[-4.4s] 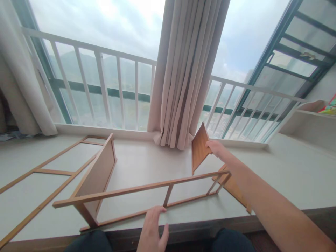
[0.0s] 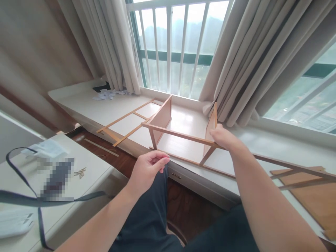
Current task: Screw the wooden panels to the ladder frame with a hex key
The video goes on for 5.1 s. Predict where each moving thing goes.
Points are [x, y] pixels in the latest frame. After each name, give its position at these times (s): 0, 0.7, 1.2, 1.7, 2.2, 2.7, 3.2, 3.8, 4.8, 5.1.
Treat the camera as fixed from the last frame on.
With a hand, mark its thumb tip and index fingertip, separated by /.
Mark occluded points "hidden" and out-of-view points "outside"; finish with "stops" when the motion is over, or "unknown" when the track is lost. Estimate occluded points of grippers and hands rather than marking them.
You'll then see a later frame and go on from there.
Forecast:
wooden shelf panel: [211, 127] [211, 124] [211, 122] [212, 120] [211, 120] [212, 118] [211, 117] [208, 119] [214, 119] [218, 118]
left hand: [169, 159]/[168, 160] [216, 152]/[215, 149] [218, 148]/[214, 149] [215, 146]/[211, 137] [213, 146]/[214, 136] [212, 147]/[213, 140] [212, 145]/[216, 142] [213, 141]/[206, 141] [206, 135]/[214, 141] [214, 138]/[218, 141]

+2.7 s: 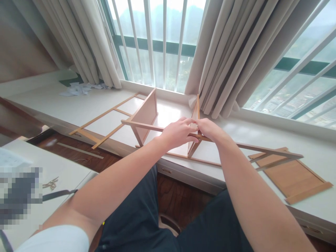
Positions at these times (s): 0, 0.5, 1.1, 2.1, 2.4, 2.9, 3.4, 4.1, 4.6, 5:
left hand: [198, 140]/[198, 133] [197, 139]/[201, 135] [198, 135]/[192, 135] [192, 130]/[200, 135] [199, 132]/[203, 135] [199, 130]/[201, 135] [200, 130]/[200, 136] [199, 131]/[200, 136] [201, 132]/[203, 137] [202, 136]/[205, 138]
right hand: [195, 123]/[196, 131] [197, 115]/[197, 124] [209, 114]/[205, 115] [197, 145]/[199, 141] [196, 142]/[197, 141] stops

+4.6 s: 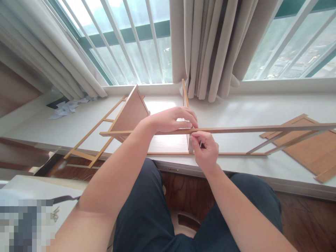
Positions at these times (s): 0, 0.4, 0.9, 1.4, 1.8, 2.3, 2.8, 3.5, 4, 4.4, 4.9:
metal hex key: hidden hidden [206, 146] [200, 146] [194, 147] [189, 152] [185, 156] [196, 144] [194, 143] stops
left hand: [193, 127]/[197, 132] [195, 132]/[200, 133] [194, 140]/[200, 131] [192, 139]/[199, 132] [192, 137]/[199, 132] [193, 137]/[200, 132] [192, 137]/[200, 132] [195, 132]/[200, 132] stops
right hand: [191, 138]/[192, 136] [191, 138]/[194, 136] [202, 146]/[199, 141] [197, 146]/[199, 145] [194, 146]/[187, 144] [190, 148]/[184, 146] [186, 156]/[181, 158] [198, 156]/[198, 153] [196, 153]/[193, 150] [193, 151]/[191, 150] [191, 151]/[190, 146]

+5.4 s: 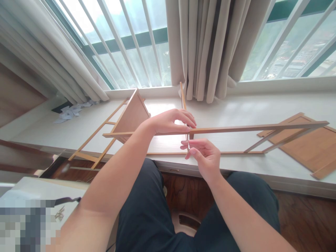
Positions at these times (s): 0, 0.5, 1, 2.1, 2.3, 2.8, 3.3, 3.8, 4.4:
metal hex key: [188, 142] [189, 142] [191, 143] [191, 143] [191, 143] [192, 149] [178, 163] [180, 164] [181, 158]
right hand: [189, 149]/[189, 144] [190, 150]/[194, 150] [195, 149]/[194, 151] [193, 151]/[191, 153] [193, 151]/[192, 153] [192, 154]/[192, 154] [181, 161]/[181, 163] [181, 163]/[180, 166] [182, 154]/[183, 156]

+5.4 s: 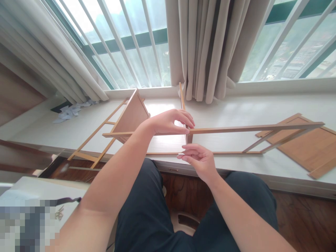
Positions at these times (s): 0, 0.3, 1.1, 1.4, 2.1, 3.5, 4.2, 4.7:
wooden shelf panel: [182, 104] [182, 104] [183, 104] [183, 104] [183, 103] [179, 103] [179, 102] [182, 111]
metal hex key: [181, 155] [182, 152] [191, 141] [191, 141] [191, 141] [188, 143] [187, 159] [190, 167]
left hand: [188, 133]/[194, 132] [188, 133]/[194, 132] [189, 134]/[195, 132] [189, 133]/[194, 133] [189, 133]/[195, 133] [189, 132]/[194, 133] [189, 130]/[195, 130] [188, 122]/[193, 124]
right hand: [182, 158]/[182, 151] [183, 155]/[183, 157] [193, 151]/[194, 153] [193, 149]/[194, 152] [192, 147]/[192, 153] [186, 146]/[190, 150] [184, 164]/[190, 168] [187, 170]/[192, 174]

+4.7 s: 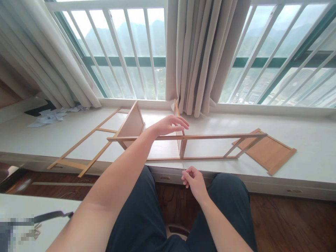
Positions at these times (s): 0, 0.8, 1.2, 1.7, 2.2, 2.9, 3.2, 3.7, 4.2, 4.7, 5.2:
metal hex key: [184, 169] [184, 155] [189, 152] [185, 146] stops
left hand: [185, 130]/[188, 131] [184, 150]/[186, 159] [190, 146]/[189, 153] [186, 143]/[186, 148] stops
right hand: [182, 170]/[186, 175] [186, 158]/[190, 164] [190, 157]/[190, 158] [184, 152]/[185, 148] [183, 150]/[184, 148] [182, 150]/[183, 146] [183, 149]/[183, 145] [184, 150]/[184, 146] stops

